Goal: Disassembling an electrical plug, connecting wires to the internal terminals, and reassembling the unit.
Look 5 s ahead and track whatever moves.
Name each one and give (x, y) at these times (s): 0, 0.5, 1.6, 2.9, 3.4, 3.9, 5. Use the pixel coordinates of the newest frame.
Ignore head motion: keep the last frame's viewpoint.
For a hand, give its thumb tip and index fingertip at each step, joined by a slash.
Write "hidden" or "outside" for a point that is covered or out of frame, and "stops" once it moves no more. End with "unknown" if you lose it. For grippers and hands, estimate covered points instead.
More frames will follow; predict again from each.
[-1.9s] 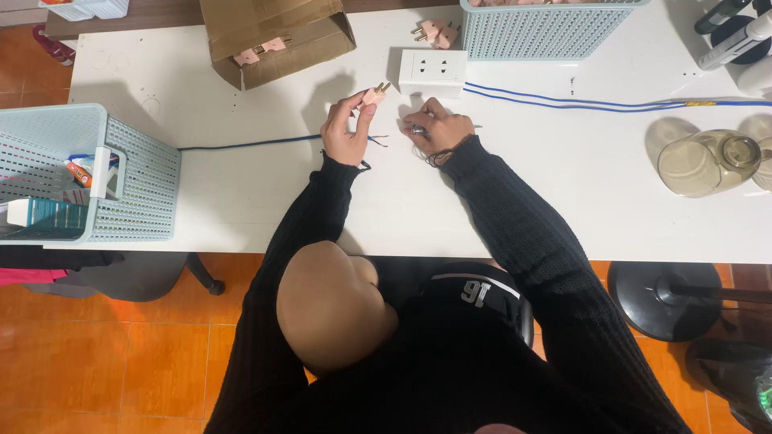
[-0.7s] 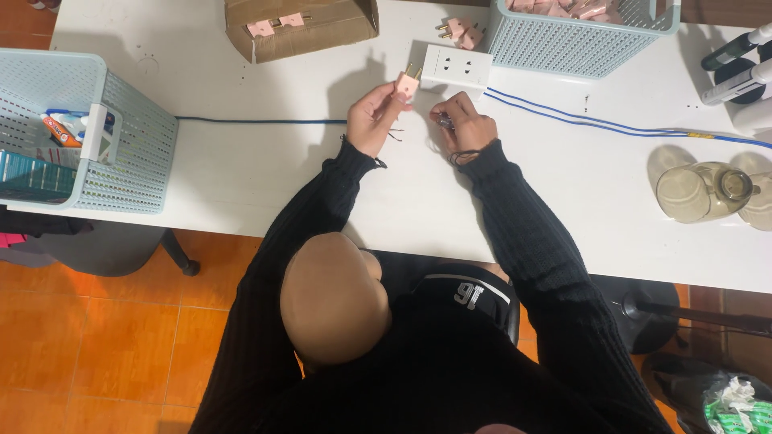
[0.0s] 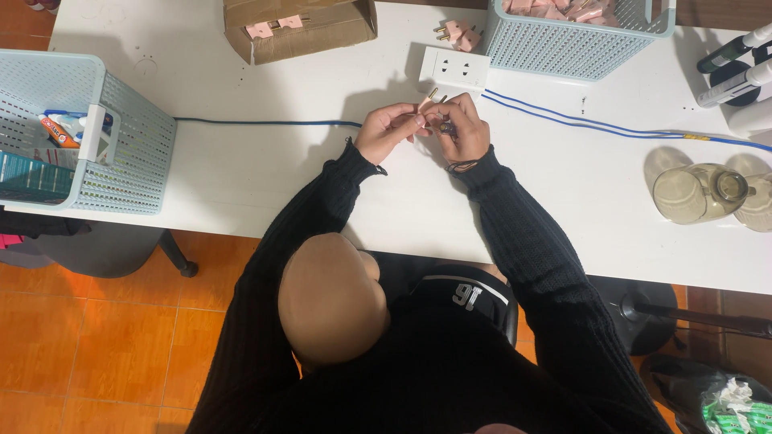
pink two-pin plug: (426, 106) (427, 106) (402, 81) (404, 81) stops
clear-handled tester screwdriver: (445, 127) (445, 128) (474, 95) (440, 111) (433, 100) stops
left hand: (424, 120)/(430, 110) (424, 121)/(430, 112) (396, 92)/(400, 83) (397, 92)/(398, 85) (398, 96)/(397, 91) (402, 102)/(399, 97) (402, 100)/(400, 96)
right hand: (430, 116)/(429, 113) (429, 117)/(428, 113) (460, 93)/(469, 92) (436, 111)/(441, 105) (441, 106)/(444, 98) (443, 109)/(449, 106) (439, 110)/(445, 105)

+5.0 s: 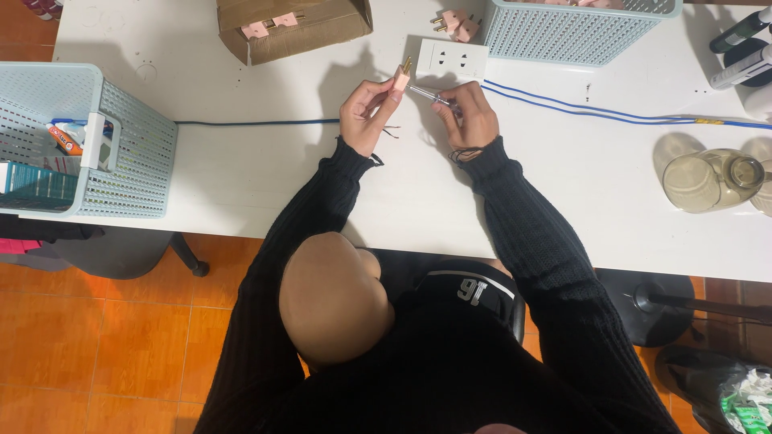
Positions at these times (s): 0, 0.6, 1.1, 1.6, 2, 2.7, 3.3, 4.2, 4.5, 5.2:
pink two-pin plug: (402, 80) (403, 80) (402, 80) (401, 80) (400, 80) (400, 80) (400, 81) (404, 99) (384, 86) hidden
left hand: (397, 95)/(396, 91) (399, 96)/(395, 92) (398, 95)/(394, 91) (397, 95)/(393, 91) (397, 95)/(393, 90) (397, 94)/(393, 91) (399, 95)/(396, 89) (394, 108)/(395, 95) (377, 94)/(373, 75) (319, 67)/(304, 44)
right hand: (437, 104)/(443, 98) (442, 99)/(441, 95) (441, 100)/(441, 96) (437, 103)/(443, 99) (437, 103)/(439, 97) (438, 103)/(443, 100) (433, 105)/(440, 104) (433, 115)/(429, 92) (385, 88)/(386, 76) (321, 49)/(321, 49)

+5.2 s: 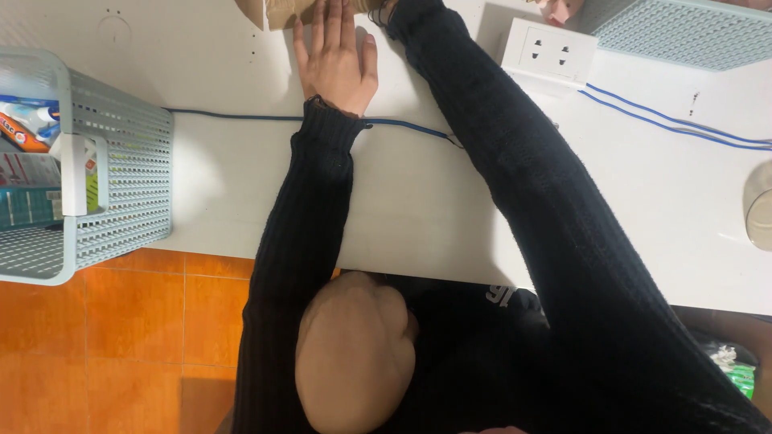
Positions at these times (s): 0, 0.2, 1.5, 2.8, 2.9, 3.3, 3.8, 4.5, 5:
pink two-pin plug body: hidden hidden (497, 124) (525, 118) (523, 117) (538, 126) (539, 136) (522, 155) (520, 158)
clear-handled tester screwdriver: hidden hidden hidden (645, 115) (665, 117) (635, 141) (616, 145) (587, 146) (580, 158)
left hand: (368, 37)/outside (368, 39)/outside (486, 108)/(491, 79) (510, 111)/(522, 82) (506, 112)/(521, 82) (522, 121)/(534, 94) (529, 128)/(535, 99) (523, 165)/(522, 143) (513, 167)/(500, 160)
right hand: (378, 17)/(378, 18) (383, 23)/(379, 27) (494, 134)/(500, 107) (632, 114)/(628, 112) (646, 118)/(688, 90) (632, 148)/(669, 125) (615, 152)/(640, 130) (585, 150)/(604, 126) (573, 164)/(582, 137)

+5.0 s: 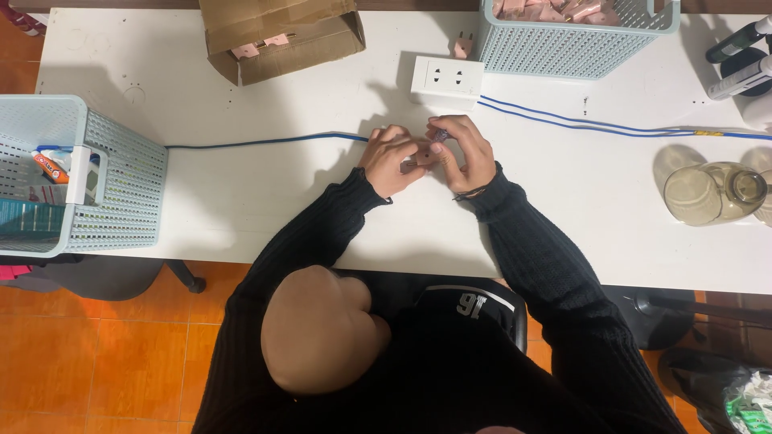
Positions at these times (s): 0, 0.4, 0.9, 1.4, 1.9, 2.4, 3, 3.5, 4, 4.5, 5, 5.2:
left hand: (427, 168)/(415, 162) (428, 169)/(420, 157) (429, 167)/(424, 147) (424, 165)/(427, 142) (436, 176)/(426, 159) (426, 169)/(420, 147) (424, 167)/(415, 152) (426, 167)/(420, 151) (425, 167)/(413, 155) stops

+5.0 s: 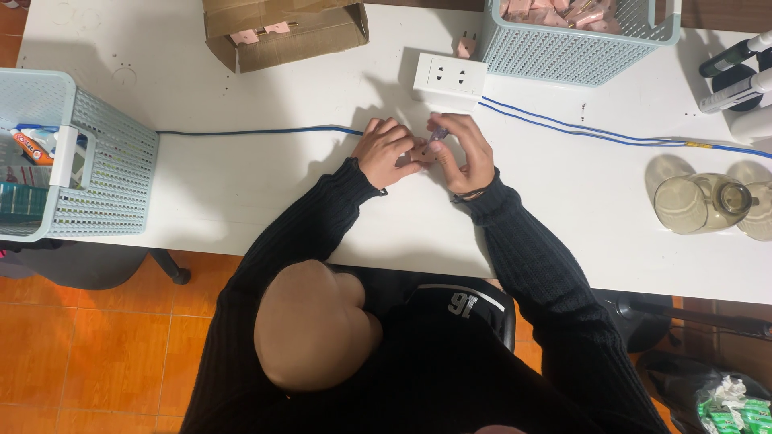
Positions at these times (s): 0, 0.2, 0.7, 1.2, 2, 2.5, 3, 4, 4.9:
pink two-pin plug body: (423, 153) (422, 153) (423, 154) (423, 154) (423, 152) (402, 120) (388, 111) (412, 151) (414, 162)
clear-handled tester screwdriver: (438, 134) (435, 133) (439, 132) (461, 126) (468, 136) (451, 163) (440, 161) stops
left hand: (422, 166)/(411, 153) (423, 165)/(412, 152) (422, 166)/(410, 154) (427, 166)/(417, 150) (426, 144)/(428, 136) (389, 105)/(400, 103) (375, 99)/(387, 96) (412, 138)/(418, 121) (408, 176)/(419, 131)
right hand: (435, 140)/(435, 114) (432, 139)/(436, 114) (438, 140)/(438, 113) (467, 129)/(461, 105) (453, 124)/(453, 109) (428, 160)/(425, 155) (415, 156)/(412, 151) (415, 162)/(418, 143) (419, 175)/(423, 156)

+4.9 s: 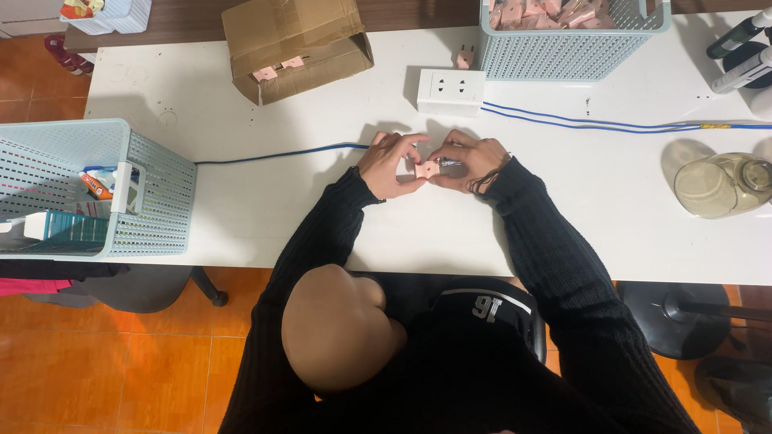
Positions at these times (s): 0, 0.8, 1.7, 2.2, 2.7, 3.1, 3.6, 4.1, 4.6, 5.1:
clear-handled tester screwdriver: (452, 162) (474, 129) (453, 133) (459, 119) (465, 118) (457, 121) stops
pink plug cover: (426, 169) (454, 143) (455, 143) (456, 143) (456, 143) (456, 143) hidden hidden hidden hidden
left hand: (422, 184)/(428, 141) (434, 181)/(429, 165) (438, 167)/(425, 162) (438, 150)/(433, 130) (382, 150)/(371, 148) (386, 143)/(384, 146) (423, 176)/(420, 144) (424, 177)/(425, 145) (421, 168)/(426, 139) (410, 155)/(420, 149)
right hand: (431, 181)/(434, 163) (462, 138)/(462, 125) (457, 132)/(457, 113) (470, 113)/(479, 102) (474, 120)/(485, 112) (476, 131)/(471, 118) (440, 163)/(444, 157) (442, 163)/(444, 160) (437, 167)/(443, 164) (436, 161)/(441, 157)

